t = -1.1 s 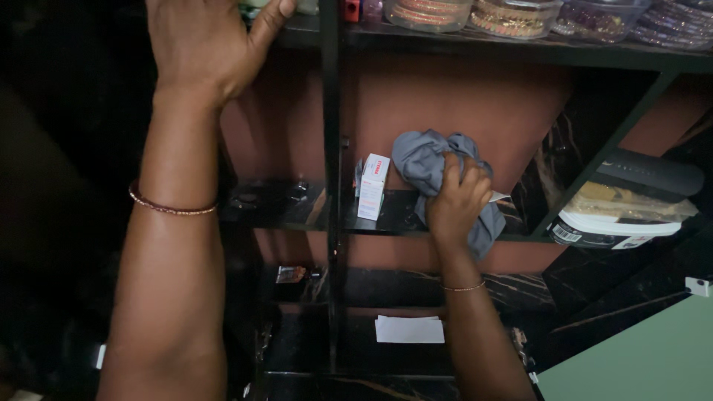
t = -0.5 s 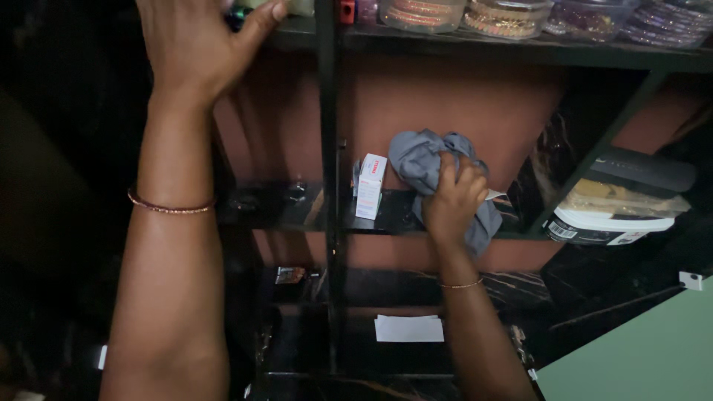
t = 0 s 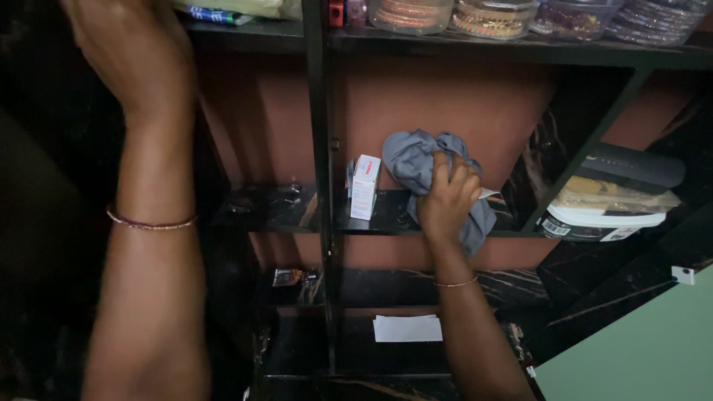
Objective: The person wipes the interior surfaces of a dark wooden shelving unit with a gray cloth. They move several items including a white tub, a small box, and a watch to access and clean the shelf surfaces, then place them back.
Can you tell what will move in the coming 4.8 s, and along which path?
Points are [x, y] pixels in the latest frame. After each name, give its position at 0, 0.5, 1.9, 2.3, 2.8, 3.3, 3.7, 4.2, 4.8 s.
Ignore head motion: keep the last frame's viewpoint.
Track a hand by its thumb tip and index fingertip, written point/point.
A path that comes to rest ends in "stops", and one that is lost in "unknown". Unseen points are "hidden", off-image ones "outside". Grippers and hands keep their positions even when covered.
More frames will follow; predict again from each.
small black and orange packet: [287, 277] [287, 277] [287, 277] [287, 277] [289, 269] [289, 275] [274, 257] [278, 183] [309, 171]
left hand: [146, 1]/outside [164, 6]/outside [295, 194]/[266, 174] [269, 250]/[256, 243] [297, 284]/[303, 263] [296, 285]/[301, 272] [293, 277]/[307, 264] [300, 223]/[310, 193] [315, 211]/[320, 195]

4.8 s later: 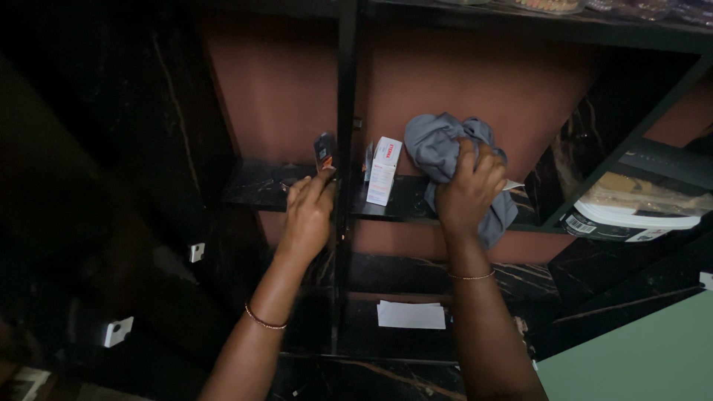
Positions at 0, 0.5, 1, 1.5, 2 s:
gray cloth: [449, 154] [448, 157] [454, 153] [473, 163] [316, 107]
left hand: [328, 196]/[334, 179] [320, 196]/[322, 181] [266, 155]/[252, 144] [264, 153]/[255, 148] [263, 153]/[250, 144]
right hand: [461, 179]/[463, 139] [463, 180]/[462, 140] [463, 179]/[471, 138] [466, 182]/[495, 150] [310, 119]/[359, 64]

